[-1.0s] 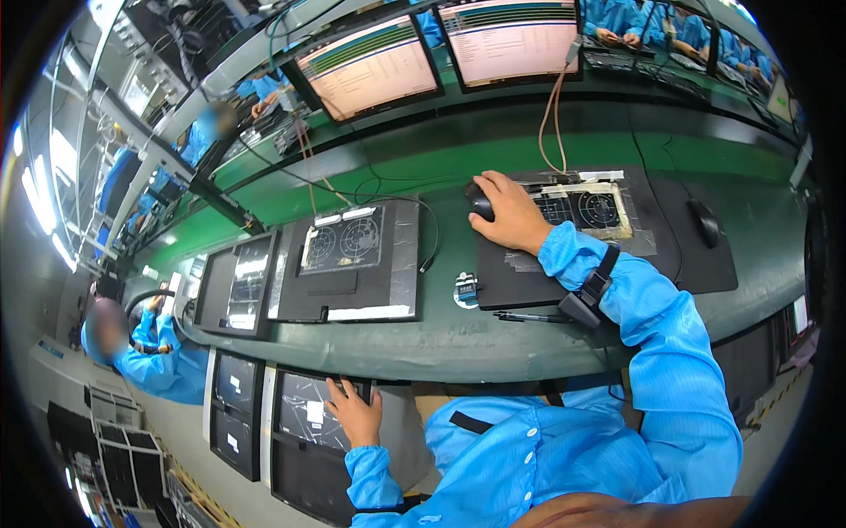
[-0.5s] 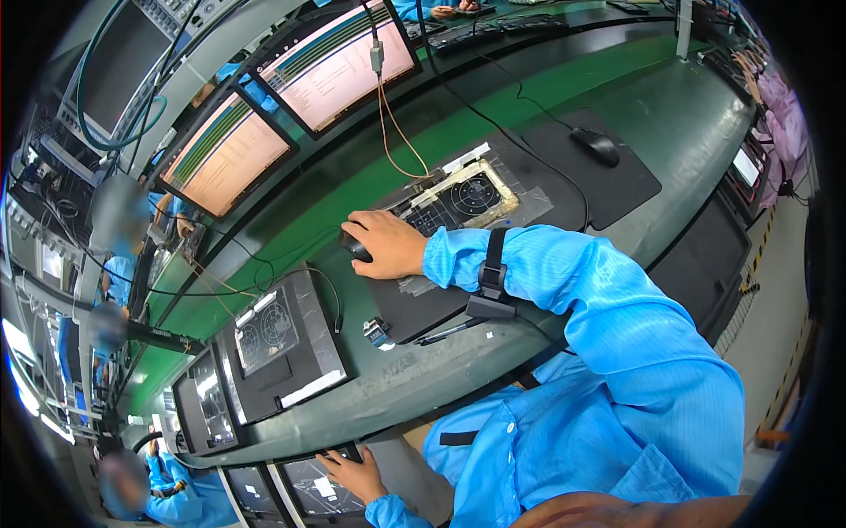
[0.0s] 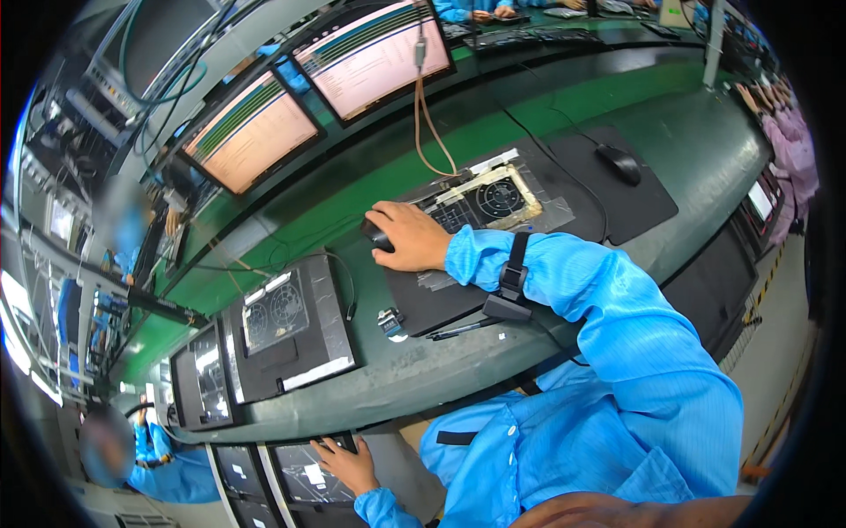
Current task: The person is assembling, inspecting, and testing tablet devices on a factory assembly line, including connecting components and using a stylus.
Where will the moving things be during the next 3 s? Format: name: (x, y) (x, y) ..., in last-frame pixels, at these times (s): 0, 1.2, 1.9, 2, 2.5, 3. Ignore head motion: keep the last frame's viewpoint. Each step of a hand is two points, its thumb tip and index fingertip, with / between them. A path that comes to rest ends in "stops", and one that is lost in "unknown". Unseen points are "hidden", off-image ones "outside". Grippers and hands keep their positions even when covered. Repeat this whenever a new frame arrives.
black computer mouse: (377, 235) (396, 217) (399, 206) stops
left hand: (359, 443)/(320, 437) (369, 428)/(332, 423) (366, 424)/(330, 421) unknown
right hand: (377, 252)/(372, 214) (397, 230)/(386, 196) (401, 214)/(388, 187) stops

